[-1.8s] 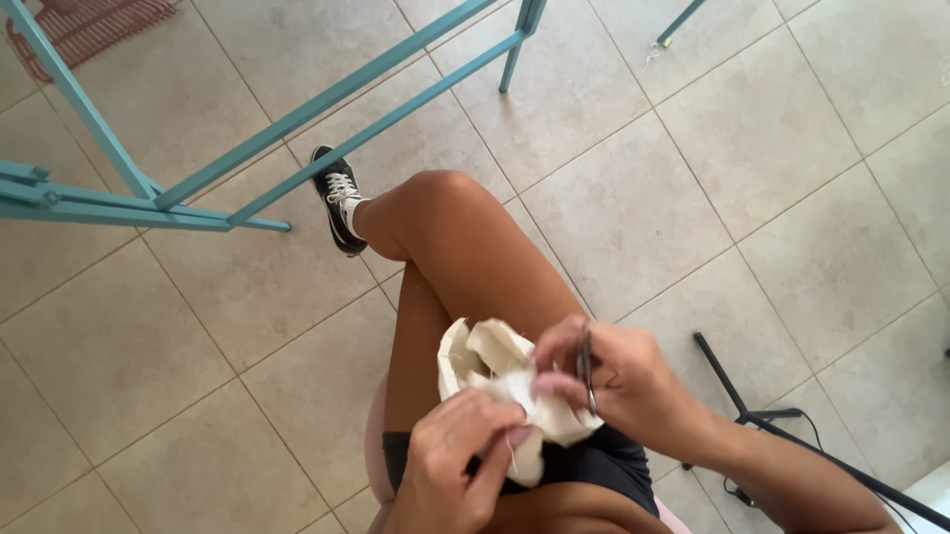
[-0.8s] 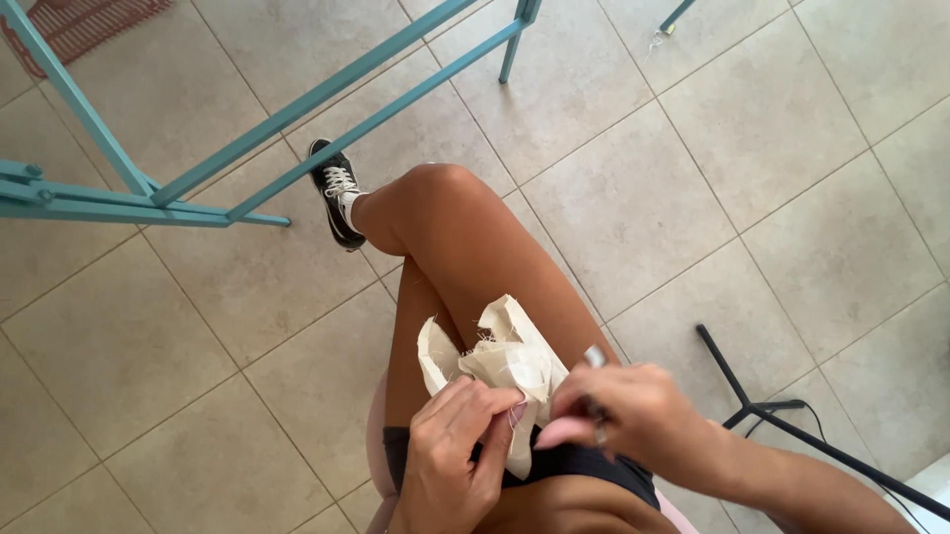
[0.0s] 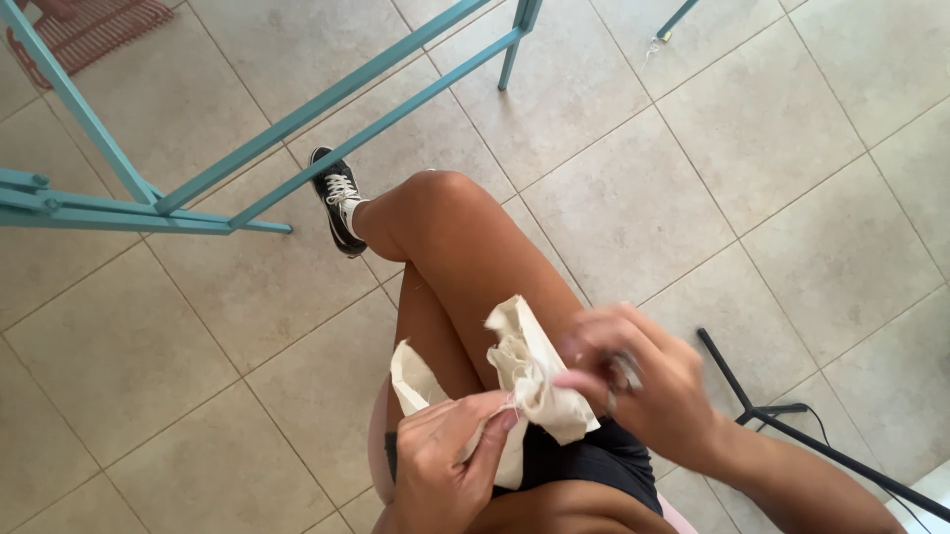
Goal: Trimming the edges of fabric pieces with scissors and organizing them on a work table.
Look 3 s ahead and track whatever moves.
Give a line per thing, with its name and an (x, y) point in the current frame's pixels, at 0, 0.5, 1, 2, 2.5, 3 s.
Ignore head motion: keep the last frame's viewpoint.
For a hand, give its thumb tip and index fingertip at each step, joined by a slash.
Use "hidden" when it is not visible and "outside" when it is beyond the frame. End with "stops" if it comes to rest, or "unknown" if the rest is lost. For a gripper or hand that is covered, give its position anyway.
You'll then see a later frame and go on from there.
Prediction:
small metal scissors: (619, 371) (544, 434) (613, 401) (644, 393) (548, 441) (582, 441)
right hand: (555, 380)/(581, 362) (520, 504)/(562, 450) (547, 445)/(570, 403) (558, 445)/(572, 411) (517, 517)/(566, 452) (535, 482)/(570, 452)

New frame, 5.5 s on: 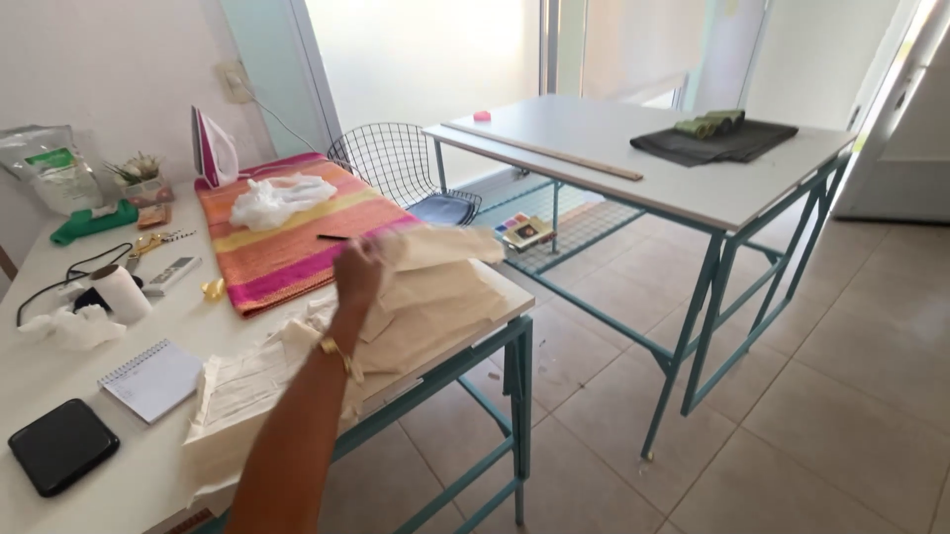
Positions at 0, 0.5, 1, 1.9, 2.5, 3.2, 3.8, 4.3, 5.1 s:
frayed cream fabric piece with center seam: (427, 267) (477, 351) outside outside outside outside outside outside outside
left hand: (370, 242)/(371, 248) (445, 265)/(450, 251) outside outside outside outside outside outside outside

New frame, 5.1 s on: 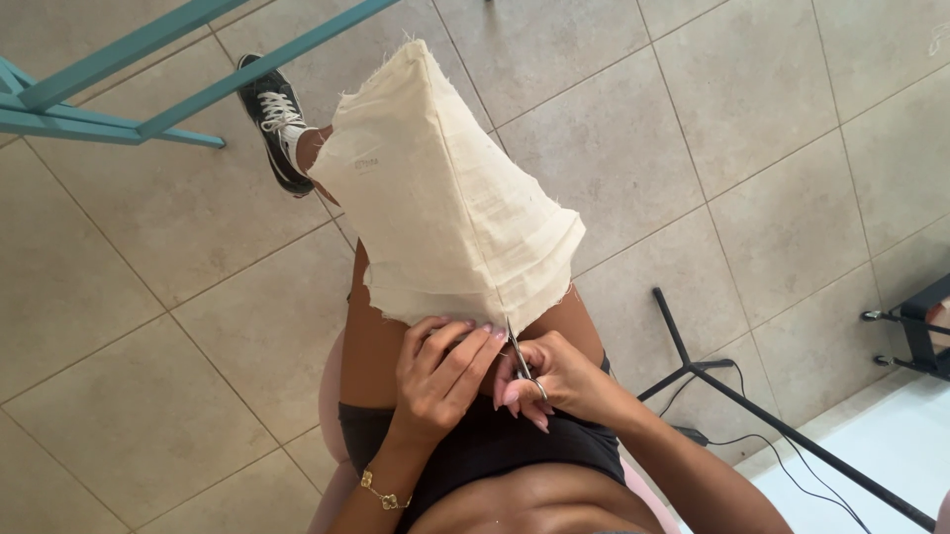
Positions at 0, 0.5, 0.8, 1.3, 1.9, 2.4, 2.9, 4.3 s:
small metal scissors: (521, 360) (524, 363) (524, 362) (524, 357) (524, 357) (521, 355) (536, 392) (507, 344)
frayed cream fabric piece with center seam: (448, 200) (449, 202) (451, 207) (453, 214) (455, 225) (455, 234) (456, 229) (459, 227)
left hand: (498, 348)/(500, 333) (501, 348)/(502, 338) (504, 355)/(505, 345) (499, 360)/(506, 352) (499, 376)/(505, 365) (496, 385)/(500, 379) (470, 368)/(467, 356) (477, 325)/(479, 323)
right hand: (493, 398)/(505, 404) (495, 397)/(510, 407) (494, 400)/(511, 406) (494, 393)/(514, 404) (494, 398)/(526, 395) (495, 397)/(534, 389) (512, 454)/(531, 434) (483, 375)/(491, 390)

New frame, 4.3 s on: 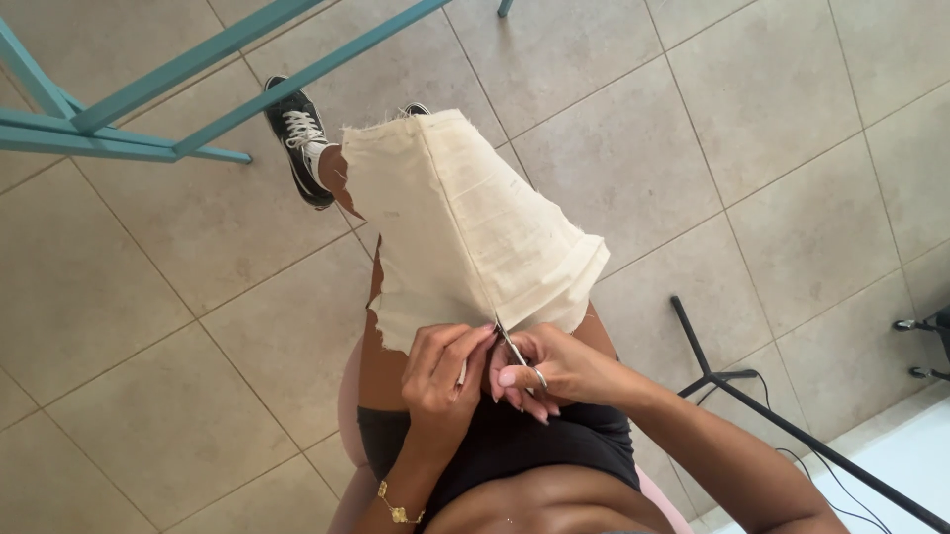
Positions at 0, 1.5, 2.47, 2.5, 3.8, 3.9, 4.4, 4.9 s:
small metal scissors: (515, 350) (516, 351) (515, 338) (515, 338) (548, 300) (553, 300) (609, 322) (552, 206)
frayed cream fabric piece with center seam: (468, 237) (462, 252) (461, 260) (460, 260) (463, 244) (464, 244) (480, 255) (503, 279)
left hand: (486, 332)/(487, 330) (492, 368)/(498, 357) (493, 380)/(494, 374) (493, 380)/(494, 374) (474, 306)/(470, 271) (472, 292)/(476, 275) (499, 305)/(505, 296) (437, 191)/(379, 170)
right hand: (492, 380)/(500, 395) (485, 387)/(525, 389) (493, 376)/(526, 376) (491, 375)/(526, 377) (508, 305)/(532, 281) (519, 297)/(533, 295) (587, 343)/(591, 329) (515, 211)/(516, 188)

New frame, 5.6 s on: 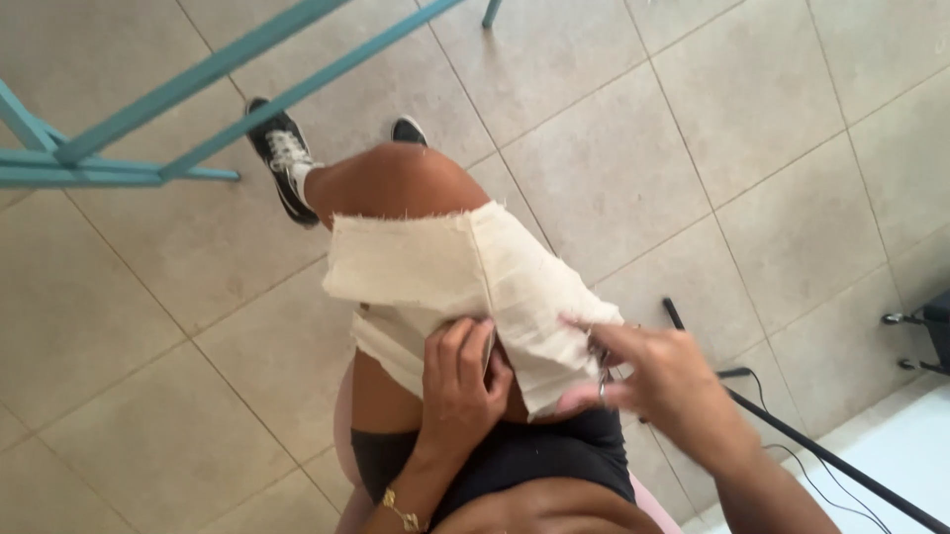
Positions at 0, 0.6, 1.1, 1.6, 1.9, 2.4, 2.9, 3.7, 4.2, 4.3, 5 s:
small metal scissors: (601, 363) (518, 375) (518, 370) (518, 366) (516, 363) (517, 358) (519, 354) (499, 357) (495, 350) stops
left hand: (490, 350)/(489, 326) (487, 348)/(488, 343) (492, 354)/(490, 351) (489, 358)/(486, 356) (484, 361)/(484, 360) (484, 364)/(483, 361) (439, 344)/(427, 339) (465, 342)/(463, 337) (466, 344)/(462, 340) (464, 344)/(462, 341) (463, 354)/(461, 350)
right hand: (560, 410)/(554, 326) (494, 400)/(503, 408) (494, 395)/(507, 399) (492, 392)/(509, 396) (492, 390)/(508, 395) (487, 386)/(510, 389) (485, 381)/(504, 383) (467, 381)/(502, 391) (468, 381)/(484, 381) stops

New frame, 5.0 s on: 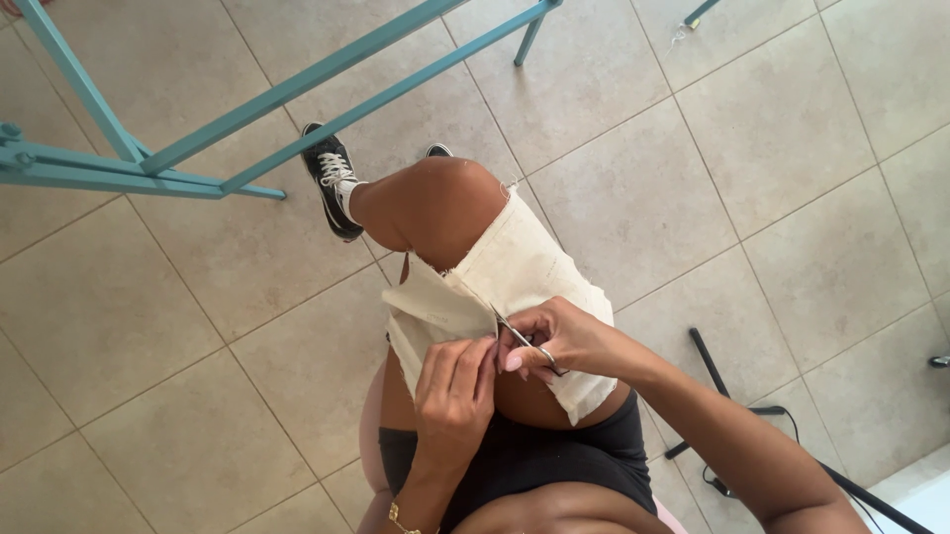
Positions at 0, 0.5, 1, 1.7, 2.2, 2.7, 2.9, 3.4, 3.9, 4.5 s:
small metal scissors: (521, 337) (523, 336) (531, 256) (531, 294) (542, 317) (613, 400) (566, 426) stops
frayed cream fabric piece with center seam: (502, 294) (502, 293) (506, 303) (508, 335) (553, 378) (536, 361) (540, 359) (542, 357) (544, 361) (548, 364)
left hand: (492, 343)/(491, 339) (486, 346)/(487, 342) (475, 287)/(440, 271) (479, 322)/(474, 334) (527, 394)/(473, 425) (521, 400)/(487, 425) (525, 404)/(497, 431) (523, 406)/(510, 421) (540, 422)/(514, 438) (544, 422)/(524, 440)
right hand: (498, 366)/(513, 370) (497, 367)/(518, 365) (510, 275)/(491, 237) (494, 300)/(496, 288) (503, 353)/(501, 330) (574, 490)/(591, 427) (554, 502)/(582, 449) (558, 504)/(592, 453) (568, 468)/(616, 442) (569, 485)/(614, 441)

